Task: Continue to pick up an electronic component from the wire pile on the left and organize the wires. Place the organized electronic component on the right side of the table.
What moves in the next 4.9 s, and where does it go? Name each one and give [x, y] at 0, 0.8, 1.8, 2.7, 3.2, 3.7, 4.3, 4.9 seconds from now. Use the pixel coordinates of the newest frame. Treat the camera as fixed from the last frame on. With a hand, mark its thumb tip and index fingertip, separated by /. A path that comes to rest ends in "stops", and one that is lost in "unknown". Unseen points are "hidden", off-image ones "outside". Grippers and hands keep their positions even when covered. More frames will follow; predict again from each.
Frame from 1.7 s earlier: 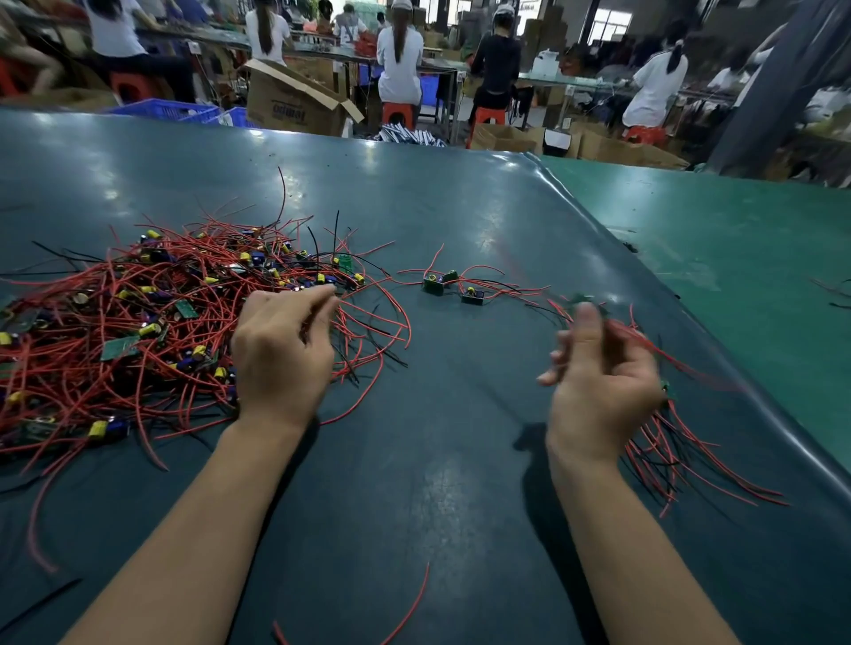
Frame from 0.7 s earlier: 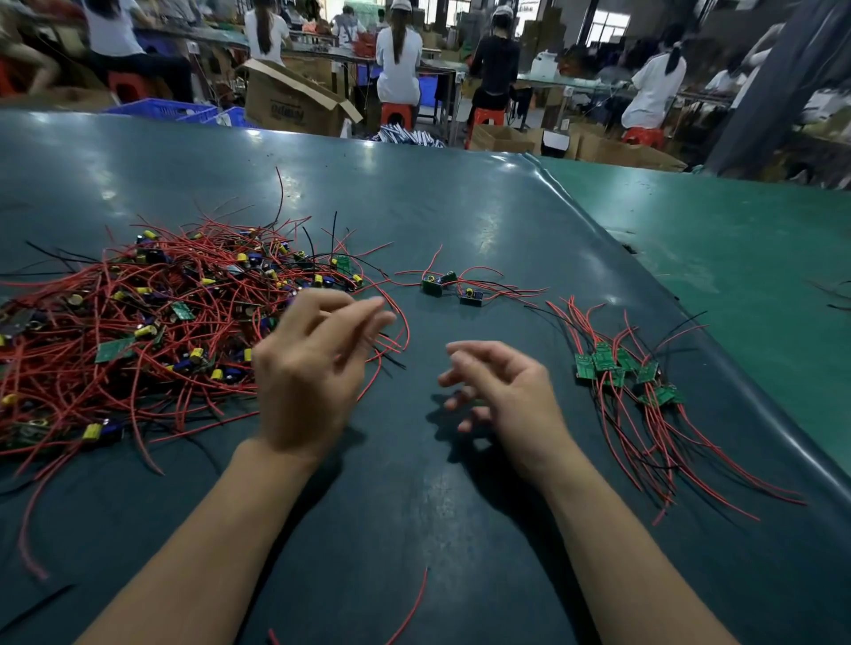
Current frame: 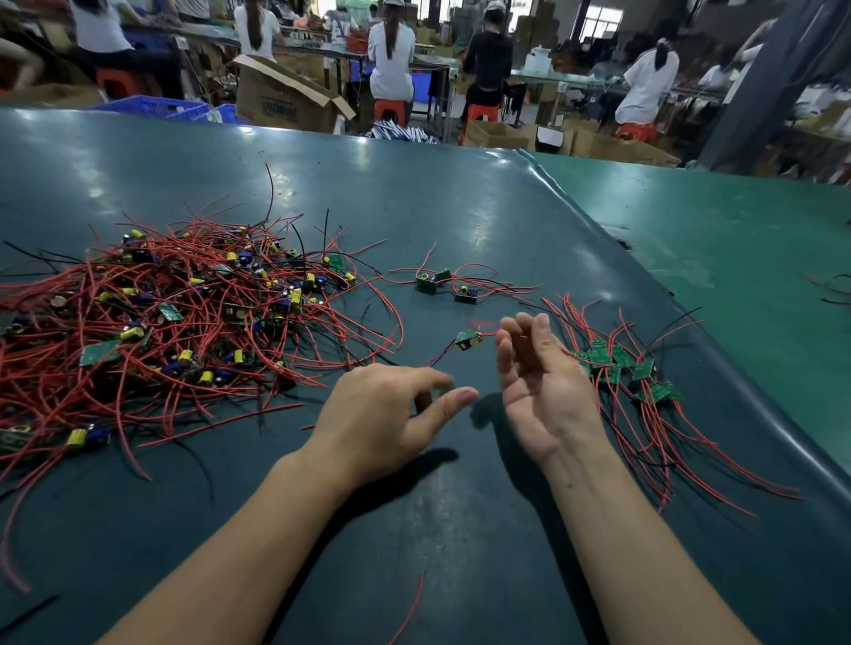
small green circuit board with red and black wires: [467, 339] [416, 312] [452, 360] [427, 345] [432, 351] [413, 333] [420, 340] [421, 342]
left hand: [474, 392]/[453, 382] [400, 320]/[405, 301] [438, 361]/[438, 358] [425, 351]/[417, 344] [422, 354]/[423, 351] [402, 335]/[400, 332] [404, 338]/[411, 337] [406, 342]/[410, 341]
right hand: [531, 313]/[516, 318] [511, 313]/[510, 332] [454, 349]/[444, 345] [533, 323]/[525, 329] [533, 331]/[540, 331] [531, 336]/[546, 338] [496, 335]/[489, 322] [527, 321]/[511, 326]

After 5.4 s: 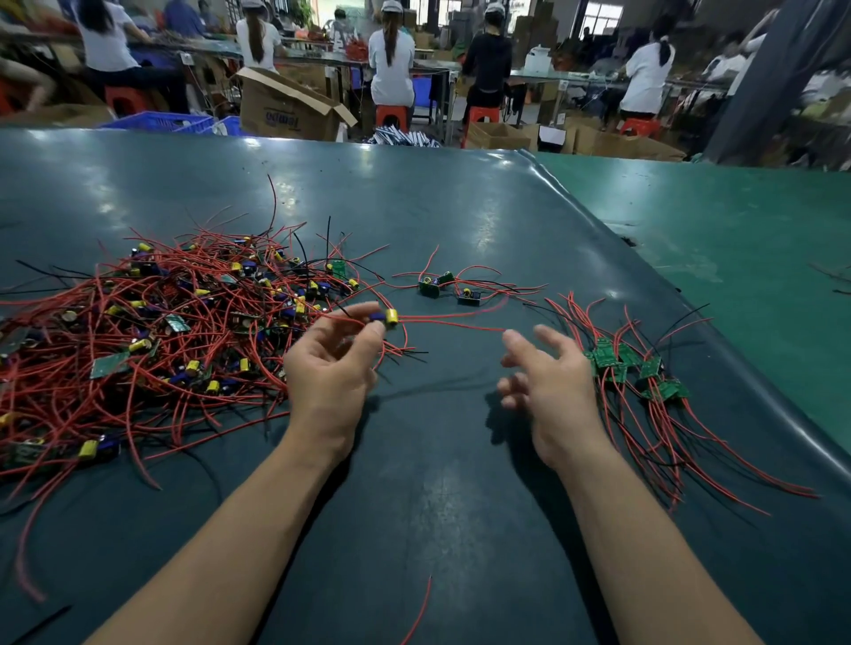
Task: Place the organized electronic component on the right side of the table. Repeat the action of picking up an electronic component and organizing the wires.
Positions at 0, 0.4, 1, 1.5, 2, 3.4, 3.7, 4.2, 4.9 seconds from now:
small green circuit board with red and black wires: [386, 318] [409, 338] [438, 351] [441, 362] [439, 353] [433, 345] [449, 363] [449, 360] [429, 355]
left hand: [377, 324]/[376, 311] [401, 347]/[405, 316] [430, 349]/[435, 331] [438, 362]/[441, 342] [430, 357]/[431, 337] [423, 359]/[422, 352] [438, 372]/[438, 372] [437, 377]/[438, 373] [422, 372]/[418, 367]
right hand: [508, 331]/[524, 325] [422, 378]/[413, 326] [463, 337]/[448, 356] [458, 344]/[442, 364] [480, 331]/[463, 344] [490, 341]/[476, 352] [478, 332]/[456, 355] [487, 341]/[471, 343] [491, 333]/[482, 347]

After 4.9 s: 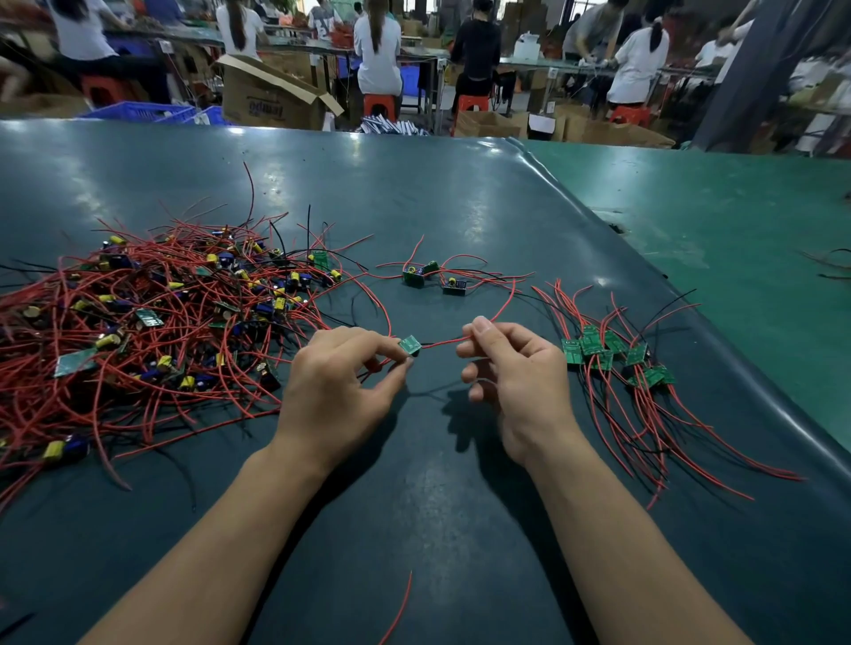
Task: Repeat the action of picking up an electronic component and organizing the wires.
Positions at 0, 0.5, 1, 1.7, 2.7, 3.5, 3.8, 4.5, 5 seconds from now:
small green circuit board with red and black wires: [410, 346] [414, 340] [426, 349] [429, 354] [428, 356] [406, 325] [434, 352] [581, 341] [581, 341]
left hand: [402, 363]/[398, 358] [405, 357]/[400, 355] [419, 364]/[407, 369] [420, 369]/[406, 376] [419, 369]/[405, 377] [400, 340]/[392, 335] [413, 362]/[414, 326] [311, 340]/[281, 324] [350, 348]/[328, 359]
right hand: [473, 321]/[463, 336] [439, 343]/[427, 343] [486, 318]/[475, 327] [527, 308]/[526, 310] [535, 313]/[533, 304] [504, 304]/[485, 320] [416, 362]/[411, 358] [527, 325]/[529, 320] [470, 329]/[463, 328]

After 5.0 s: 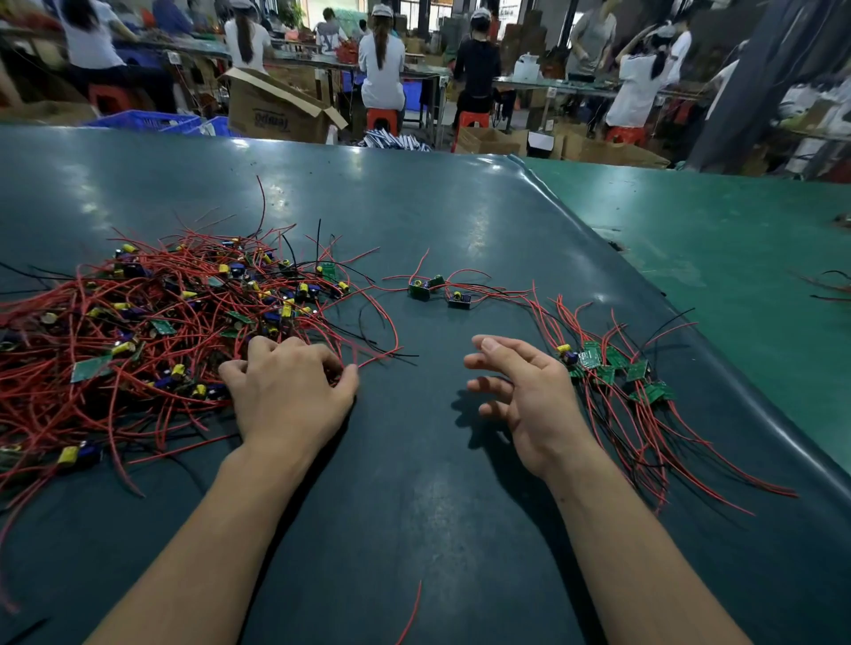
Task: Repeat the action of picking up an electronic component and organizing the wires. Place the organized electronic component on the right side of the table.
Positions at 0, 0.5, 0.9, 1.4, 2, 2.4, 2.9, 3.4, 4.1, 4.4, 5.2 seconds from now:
small green circuit board with red and black wires: hidden [384, 294] [482, 335] [425, 351] [401, 333] [395, 329] [375, 318] [402, 395] [433, 407] [422, 397] [415, 396]
left hand: [359, 359]/[337, 369] [406, 355]/[405, 358] [443, 384]/[445, 411] [433, 362]/[429, 338] [408, 341]/[404, 326] [401, 341]/[396, 321] [367, 317]/[366, 316] [418, 342]/[401, 371] [435, 391]/[437, 402] [430, 383]/[440, 394] [422, 386]/[425, 397]
right hand: [478, 343]/[470, 341] [441, 371]/[453, 333] [499, 327]/[483, 323] [440, 350]/[423, 346] [523, 327]/[514, 333] [525, 326]/[514, 332] [489, 337]/[478, 358] [431, 356]/[413, 390] [431, 364]/[421, 392] [472, 339]/[455, 356] [517, 334]/[511, 344]

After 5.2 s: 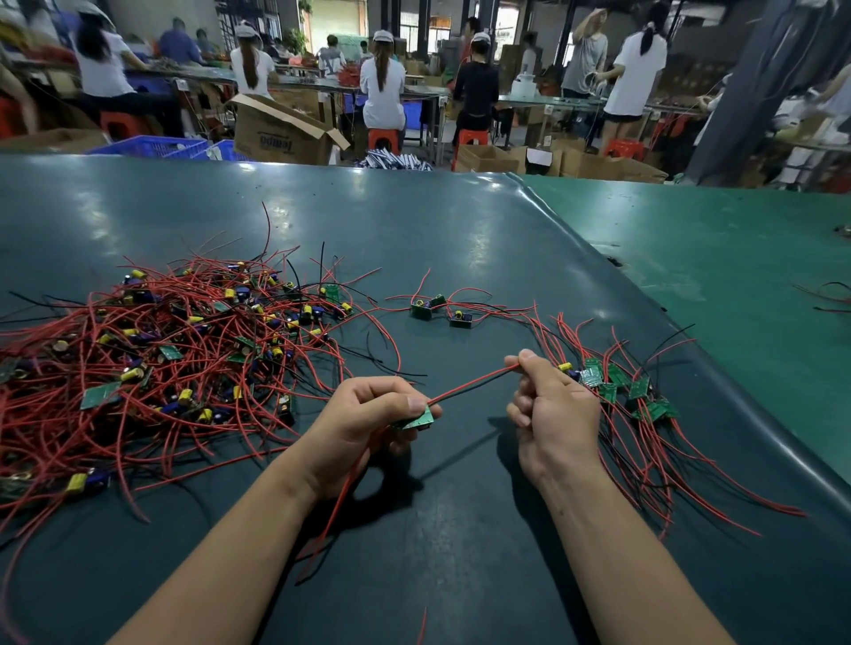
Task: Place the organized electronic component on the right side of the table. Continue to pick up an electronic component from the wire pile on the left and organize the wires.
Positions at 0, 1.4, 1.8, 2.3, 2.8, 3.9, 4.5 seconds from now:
small green circuit board with red and black wires: [418, 419] [442, 380] [569, 324] [589, 367] stops
small green circuit board with red and black wires: hidden hidden hidden hidden hidden [435, 367] [436, 392]
left hand: [424, 409]/[428, 421] [409, 389]/[431, 372] [328, 344]/[346, 324] [348, 369]/[344, 358] [329, 362]/[330, 361] [397, 371]/[397, 374] [430, 381]/[445, 381]
right hand: [518, 354]/[512, 364] [450, 363]/[446, 413] [573, 323]/[546, 346] [548, 362]/[544, 363] [467, 366]/[459, 406] [430, 394]/[441, 347] [444, 379]/[437, 387]

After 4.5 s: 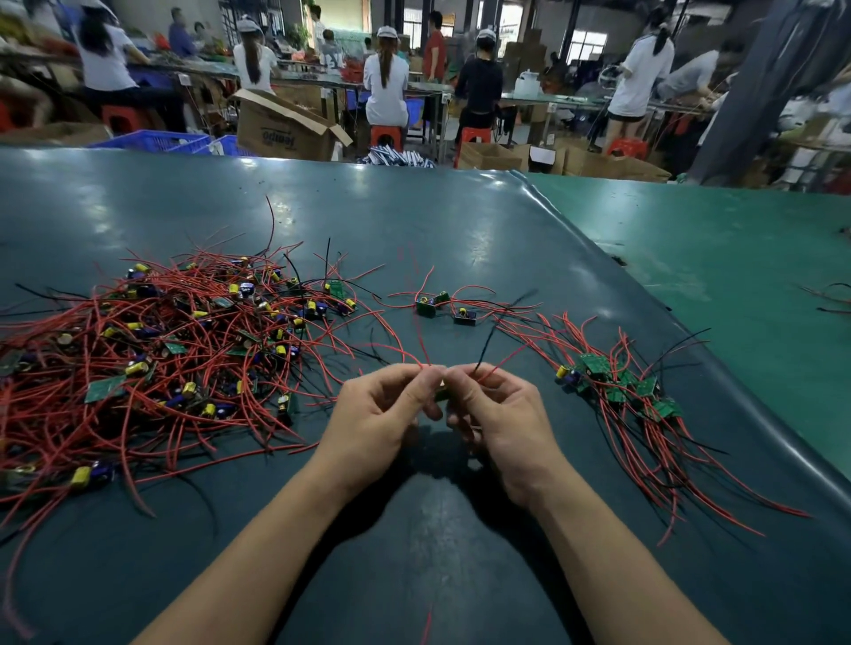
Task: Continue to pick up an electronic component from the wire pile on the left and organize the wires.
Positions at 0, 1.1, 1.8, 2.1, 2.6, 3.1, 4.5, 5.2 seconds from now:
small green circuit board with red and black wires: [441, 388] [439, 380] [439, 386] [437, 384] [409, 356] [351, 332] [430, 396] [457, 387]
left hand: [436, 377]/[451, 377] [448, 400]/[439, 379] [451, 407]/[438, 386] [450, 405]/[440, 382] [421, 374]/[409, 355] [369, 345]/[358, 333] [436, 413]/[419, 424] [448, 397]/[446, 407]
right hand: [450, 375]/[443, 383] [449, 376]/[440, 367] [446, 371]/[435, 379] [472, 358]/[469, 373] [535, 348]/[533, 356] [503, 355]/[499, 351] [546, 344]/[543, 345] [457, 373]/[460, 386]

